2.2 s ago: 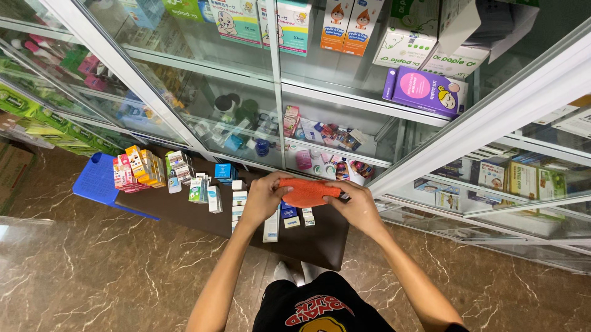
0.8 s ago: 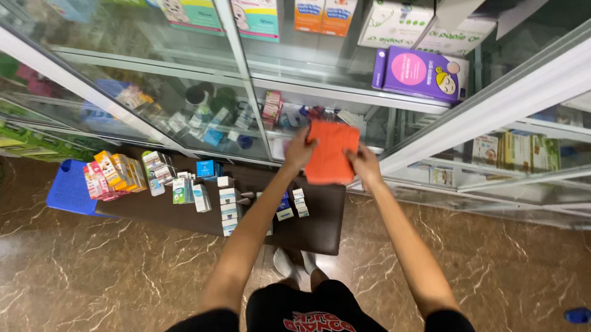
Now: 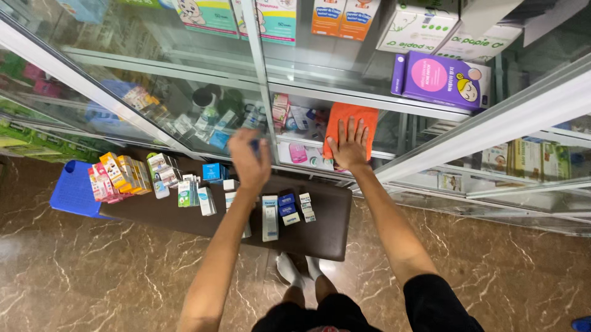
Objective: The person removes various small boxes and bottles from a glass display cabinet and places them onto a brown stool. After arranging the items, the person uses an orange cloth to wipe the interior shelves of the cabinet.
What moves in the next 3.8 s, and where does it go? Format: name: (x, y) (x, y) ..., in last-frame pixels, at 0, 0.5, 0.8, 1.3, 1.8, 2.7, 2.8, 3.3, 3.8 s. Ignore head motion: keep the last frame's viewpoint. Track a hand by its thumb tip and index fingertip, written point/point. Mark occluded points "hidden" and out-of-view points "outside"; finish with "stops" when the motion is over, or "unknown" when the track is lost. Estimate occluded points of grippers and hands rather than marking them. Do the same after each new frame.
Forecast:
orange cloth: (351, 132) (368, 133) (367, 116) (320, 119) (378, 116) (308, 124) (333, 126) (377, 108) (366, 136)
left hand: (264, 139)/(257, 131) (242, 112)/(221, 93) (241, 115)/(220, 98) (241, 117)/(219, 99) (240, 116)/(217, 98) (241, 115)/(221, 97) (242, 113)/(221, 95) (243, 113)/(224, 95) (245, 115)/(226, 97)
right hand: (328, 138)/(343, 118) (358, 134)/(367, 122) (358, 98)/(369, 94) (301, 119)/(309, 100) (366, 100)/(386, 90) (297, 129)/(297, 111) (319, 127)/(326, 107) (362, 85)/(380, 76) (352, 142)/(364, 125)

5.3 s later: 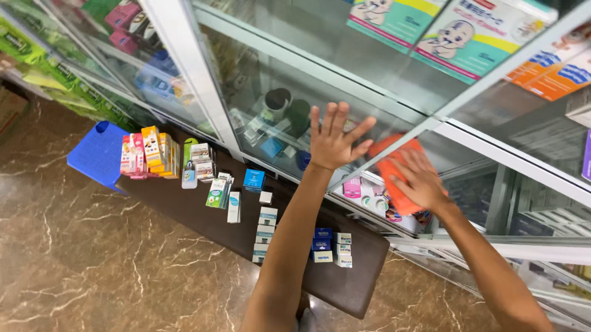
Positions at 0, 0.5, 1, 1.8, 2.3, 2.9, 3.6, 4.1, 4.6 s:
orange cloth: (403, 172) (404, 130) (356, 110) (289, 80) (285, 108) (408, 165) (403, 123) (366, 131) (467, 167)
left hand: (372, 137)/(372, 116) (190, 51)/(142, 23) (184, 55)/(143, 17) (181, 59)/(138, 22) (188, 51)/(142, 13) (184, 50)/(139, 8) (184, 47)/(139, 6) (186, 53)/(142, 18) (189, 51)/(144, 13)
right hand: (394, 181)/(391, 160) (391, 129)/(393, 112) (339, 101)/(338, 85) (278, 89)/(272, 75) (286, 117)/(276, 106) (408, 168)/(404, 147) (383, 119)/(390, 102) (356, 140)/(354, 121) (444, 146)/(462, 140)

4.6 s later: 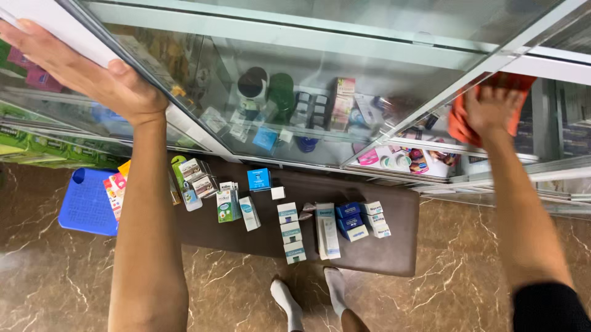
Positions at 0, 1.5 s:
orange cloth: (488, 107) (292, 96)
left hand: (113, 66)/(25, 31) (122, 74)/(35, 35)
right hand: (456, 90)/(476, 76) (293, 116)/(267, 97)

